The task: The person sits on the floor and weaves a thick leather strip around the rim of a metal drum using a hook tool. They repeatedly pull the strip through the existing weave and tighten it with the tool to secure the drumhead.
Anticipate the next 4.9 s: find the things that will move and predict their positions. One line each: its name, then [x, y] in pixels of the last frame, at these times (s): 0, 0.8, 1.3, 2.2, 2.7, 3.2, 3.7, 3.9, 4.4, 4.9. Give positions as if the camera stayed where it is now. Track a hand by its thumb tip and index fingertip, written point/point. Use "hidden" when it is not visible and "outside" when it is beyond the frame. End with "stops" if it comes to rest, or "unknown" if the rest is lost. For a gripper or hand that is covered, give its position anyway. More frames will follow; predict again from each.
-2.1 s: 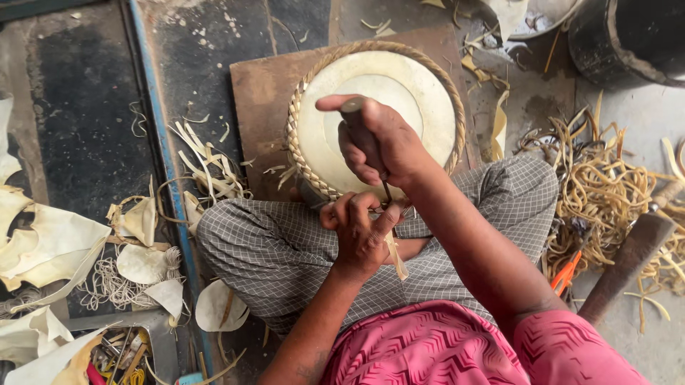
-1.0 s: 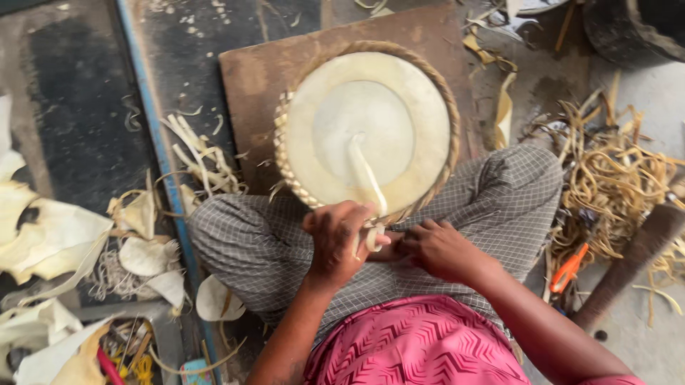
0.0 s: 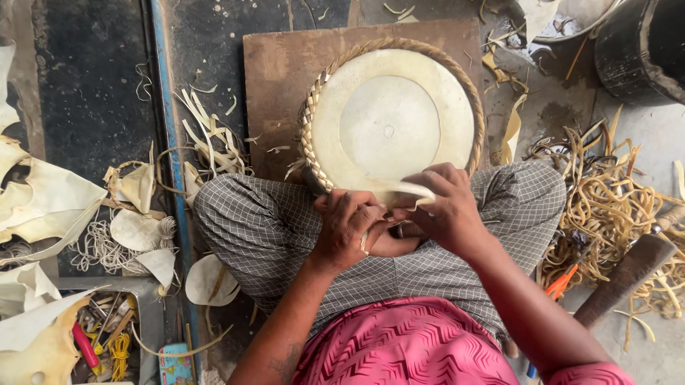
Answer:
wooden-handled hook awl: [400, 229] [411, 231] [480, 196] [356, 154] [410, 136] stops
pale leather strip: [405, 189] [446, 92] stops
pale leather strip: hidden hidden hidden hidden hidden [178, 116] [180, 86] [144, 74] [249, 217] [329, 272]
left hand: [391, 225]/[383, 214] [365, 271]/[366, 213] [393, 221]/[376, 208] [393, 218]/[384, 200] [392, 221]/[383, 202] [302, 130]/[291, 111] [202, 105]/[201, 108] [176, 101]/[175, 103] [301, 236]/[298, 233] [434, 271]/[422, 228]
right hand: [397, 217]/[400, 197] [425, 234]/[424, 223] [469, 215]/[484, 170] [364, 123]/[372, 143] [495, 83]/[509, 63] [496, 100]/[490, 80] [515, 107]/[511, 93] [514, 98]/[525, 74] [361, 259]/[357, 252] [417, 268]/[402, 257]

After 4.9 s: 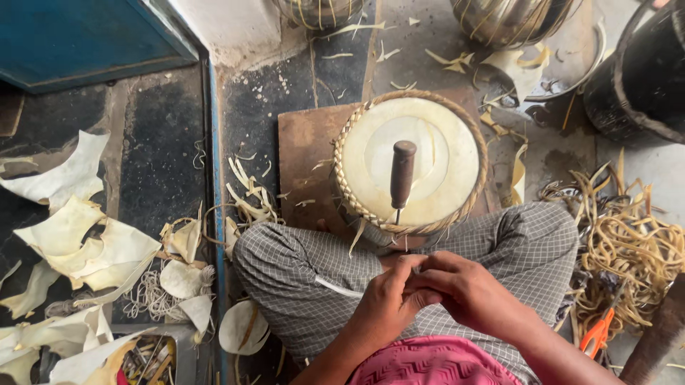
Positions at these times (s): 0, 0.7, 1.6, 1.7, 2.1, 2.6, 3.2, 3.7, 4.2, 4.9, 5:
wooden-handled hook awl: [401, 179] [401, 179] [402, 185] [396, 185] [395, 185] [399, 185] [398, 183] [401, 187] [411, 180] [398, 144] [469, 80]
pale leather strip: [342, 289] [345, 296] [331, 290] [329, 291] [333, 289] [332, 288] [334, 291] [374, 288] [386, 245] [400, 248] [399, 244]
left hand: [442, 297]/[427, 258] [416, 263]/[412, 262] [386, 251]/[383, 247] [379, 247]/[378, 245] [391, 252]/[389, 250] [388, 249]/[387, 246] [394, 247]/[390, 247] [389, 247]/[392, 245] [391, 240]/[373, 234] [400, 233]/[404, 228] [392, 239]/[400, 235]
right hand: [428, 296]/[411, 285] [425, 266]/[430, 254] [385, 143]/[399, 106] [380, 139]/[373, 128] [378, 135]/[369, 132] [387, 133]/[379, 130] [384, 131]/[376, 128] [398, 141]/[393, 139] [423, 136]/[406, 136] [418, 92]/[398, 99] [522, 23]/[484, 52]

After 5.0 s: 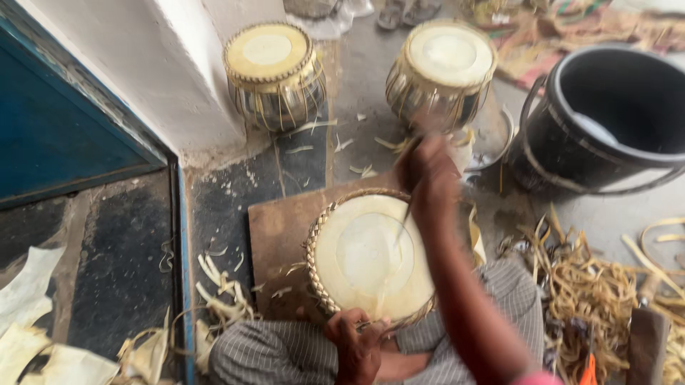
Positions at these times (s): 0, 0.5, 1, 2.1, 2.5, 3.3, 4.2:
wooden-handled hook awl: [413, 182] hidden hidden hidden hidden hidden [436, 367]
pale leather strip: [385, 331] [372, 311] [378, 288] [407, 302] [432, 278] [451, 305] [394, 241]
left hand: [380, 323]/[386, 318] [380, 338]/[366, 313] [393, 338]/[388, 326] [391, 337]/[395, 341] [392, 329]/[394, 328] [386, 321]/[388, 326] [394, 328]/[383, 307]
right hand: [440, 142]/[419, 161] [429, 365]/[413, 353] [380, 311]/[394, 303] [391, 321]/[387, 311] [395, 310]/[398, 310] [397, 289]/[396, 290] [448, 377]/[429, 355]

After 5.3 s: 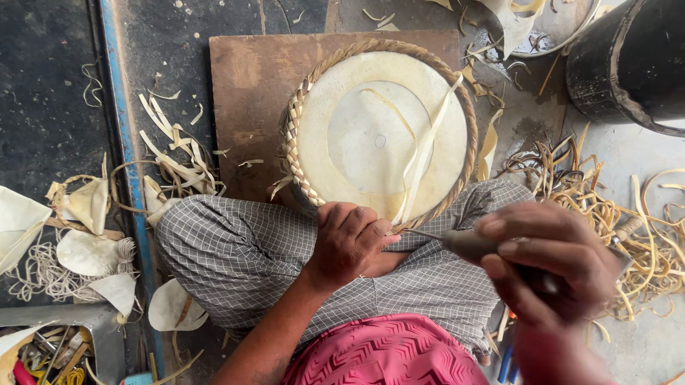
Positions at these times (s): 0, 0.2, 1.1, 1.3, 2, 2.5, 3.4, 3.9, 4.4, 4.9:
wooden-handled hook awl: [476, 247] [493, 268] [415, 284] [413, 281] [430, 319] [430, 319] [423, 302] [406, 281] [438, 275] [417, 260]
pale leather strip: [407, 130] [407, 130] [407, 130] [407, 130] [424, 265] [414, 244] [384, 181] [378, 182] [382, 203] [413, 259]
left hand: [399, 240]/[388, 227] [396, 238]/[388, 225] [392, 237]/[382, 224] [397, 166]/[385, 161] [420, 274]/[432, 264] [384, 210]/[380, 206] [370, 218]/[358, 219] [375, 220]/[365, 221] [395, 230]/[384, 224] [392, 243]/[391, 230]
right hand: [485, 269]/[506, 255] [498, 293]/[476, 247] [428, 291]/[407, 257] [415, 286]/[406, 250] [433, 258]/[418, 261] [433, 293]/[424, 287] [410, 297]/[422, 249] [390, 292]/[387, 255] [438, 293]/[427, 270] [407, 276]/[396, 269]

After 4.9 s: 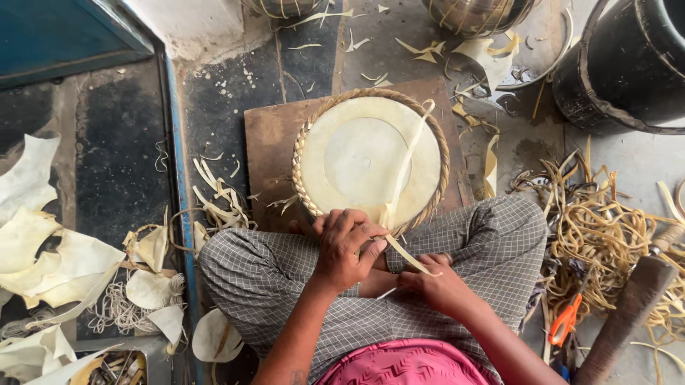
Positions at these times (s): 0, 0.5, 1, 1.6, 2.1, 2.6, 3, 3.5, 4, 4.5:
wooden-handled hook awl: [420, 265] [411, 268] [411, 268] [409, 270] [525, 198] [414, 173] [432, 221] [436, 269] [410, 291] [414, 299]
pale leather strip: [407, 256] [426, 269] [439, 280] [396, 241] [398, 254] stops
pale leather strip: [408, 158] [408, 158] [408, 158] [408, 158] [408, 158] [408, 158] [408, 158] [408, 158] [408, 158] [417, 233]
left hand: [385, 242]/[383, 231] [385, 246]/[381, 230] [385, 244]/[380, 230] [383, 242]/[377, 230] [384, 242]/[376, 232] [393, 240]/[373, 228] [391, 240]/[373, 228] [379, 233]/[372, 226] [389, 202]/[374, 190] [395, 217]/[398, 217]
right hand: [414, 283]/[404, 277] [465, 296]/[467, 310] [406, 247]/[403, 262] [421, 264]/[412, 253] [565, 207]/[556, 175] [442, 186]/[453, 147] [457, 246]/[435, 216] [453, 277]/[441, 246] [422, 289]/[411, 265] [438, 251]/[424, 255]

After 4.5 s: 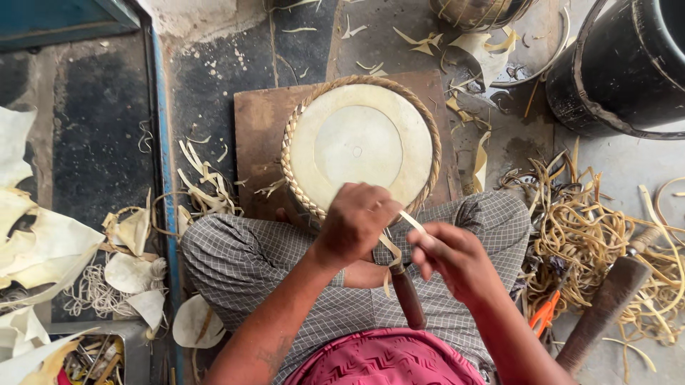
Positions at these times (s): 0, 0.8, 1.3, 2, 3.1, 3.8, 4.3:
wooden-handled hook awl: [405, 289] [405, 289] [402, 273] [459, 266] [378, 252] stops
pale leather strip: [392, 252] [392, 252] [392, 252] [392, 252] [392, 252] [392, 252] [378, 233]
pale leather strip: [412, 222] [386, 208] [377, 183] [383, 190] [399, 229] [390, 228] [396, 235]
left hand: [391, 205]/[395, 204] [394, 227]/[385, 231] [371, 204]/[359, 207] [380, 213]/[372, 212] [363, 219]/[364, 212] [371, 225]/[369, 213] [377, 224]/[370, 211]
right hand: [431, 241]/[417, 244] [420, 249]/[422, 256] [400, 271]/[384, 261] [459, 280]/[441, 249] [420, 242]/[425, 243] [393, 233]/[392, 242] [395, 248]/[386, 253]

